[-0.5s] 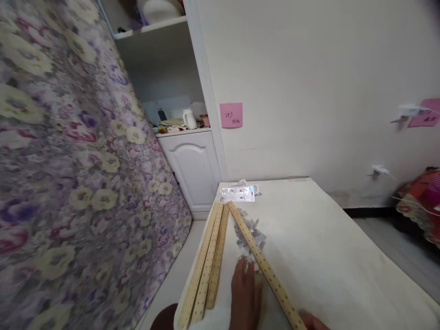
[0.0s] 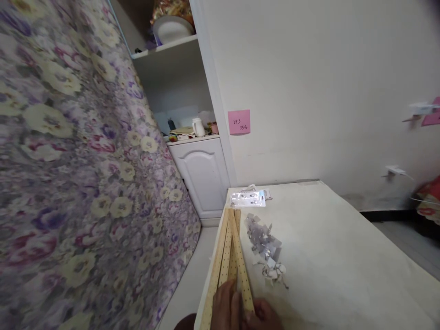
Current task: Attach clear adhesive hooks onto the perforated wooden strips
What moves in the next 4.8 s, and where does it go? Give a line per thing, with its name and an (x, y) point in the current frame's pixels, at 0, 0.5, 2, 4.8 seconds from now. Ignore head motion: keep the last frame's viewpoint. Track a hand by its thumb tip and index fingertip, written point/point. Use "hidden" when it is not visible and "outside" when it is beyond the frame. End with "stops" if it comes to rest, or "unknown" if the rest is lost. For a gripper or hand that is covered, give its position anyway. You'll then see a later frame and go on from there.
perforated wooden strip: (239, 258) (233, 256) (235, 253) (235, 270)
left hand: (234, 299)/(235, 284) (235, 302)/(234, 281) (238, 291)/(237, 273) outside

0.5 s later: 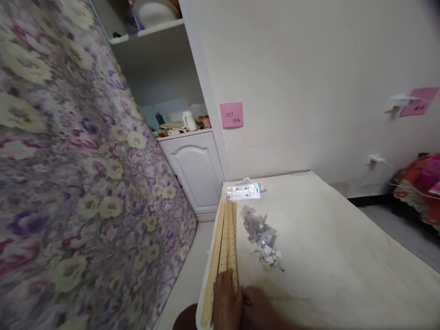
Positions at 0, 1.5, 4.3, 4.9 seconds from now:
perforated wooden strip: (231, 247) (233, 244) (234, 259) (234, 259)
left hand: (234, 290)/(232, 271) (237, 279)/(235, 263) outside (286, 293)/(283, 305)
right hand: (237, 310)/(237, 308) (288, 272)/(283, 269) (292, 278)/(286, 276) (291, 279)/(286, 279)

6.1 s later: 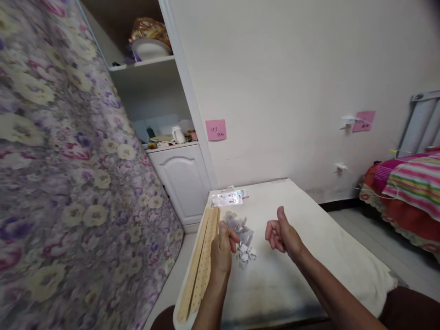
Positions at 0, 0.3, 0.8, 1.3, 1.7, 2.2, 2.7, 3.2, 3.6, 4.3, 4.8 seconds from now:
perforated wooden strip: (207, 257) (207, 257) (207, 257) (209, 252) (223, 260) (251, 272) (289, 287) (286, 273) (288, 269) (294, 267) (294, 267)
clear adhesive hook with white backing: hidden hidden hidden hidden hidden hidden hidden hidden hidden (244, 260) (247, 273)
left hand: (222, 226)/(239, 243) (222, 223)/(239, 241) (239, 237)/(242, 252) (210, 292)/(205, 282) (234, 302)/(221, 282) (245, 312)/(238, 292) (230, 291)/(223, 271) (233, 285)/(231, 270) (235, 276)/(238, 268) (239, 265)/(243, 267) (242, 281)/(248, 278)
right hand: (280, 210)/(269, 240) (281, 208)/(271, 237) (268, 225)/(269, 248) (262, 272)/(268, 298) (244, 289)/(242, 290) (278, 301)/(267, 295) (341, 290)/(336, 296) (331, 276)/(326, 274) (332, 268)/(324, 252) (310, 281)/(306, 276) (279, 277)/(278, 278)

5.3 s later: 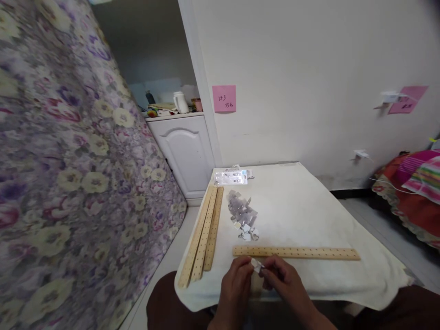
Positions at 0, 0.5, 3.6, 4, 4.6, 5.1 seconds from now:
clear adhesive hook with white backing: (256, 266) (257, 271) (241, 262) (231, 262) (238, 263) (239, 257)
left hand: (250, 273)/(256, 271) (255, 275)/(255, 273) (240, 259)/(232, 245) (235, 261)/(227, 249) (240, 262)/(234, 252) (237, 264)/(234, 251)

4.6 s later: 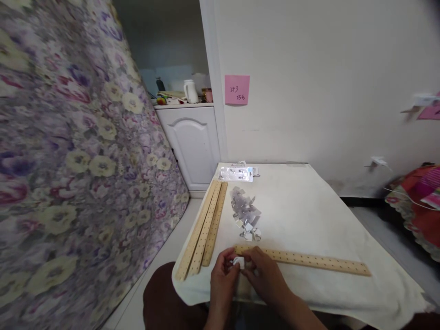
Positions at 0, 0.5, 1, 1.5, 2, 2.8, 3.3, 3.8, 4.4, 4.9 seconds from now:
perforated wooden strip: (301, 259) (301, 259) (293, 259) (284, 258) (281, 257) (291, 261) (288, 259) stops
clear adhesive hook with white backing: (239, 262) (240, 256) (297, 261) (290, 262) (264, 249) (230, 242) stops
left hand: (240, 262)/(235, 250) (237, 263)/(234, 249) (234, 257)/(240, 245) (226, 248)/(233, 240) (224, 254)/(222, 239) (224, 254)/(225, 246) (226, 252)/(230, 248) (227, 252)/(231, 248) stops
right hand: (247, 271)/(242, 261) (248, 258)/(241, 255) (301, 266)/(297, 260) (295, 267)/(293, 264) (270, 255)/(265, 250) (236, 240)/(229, 239) stops

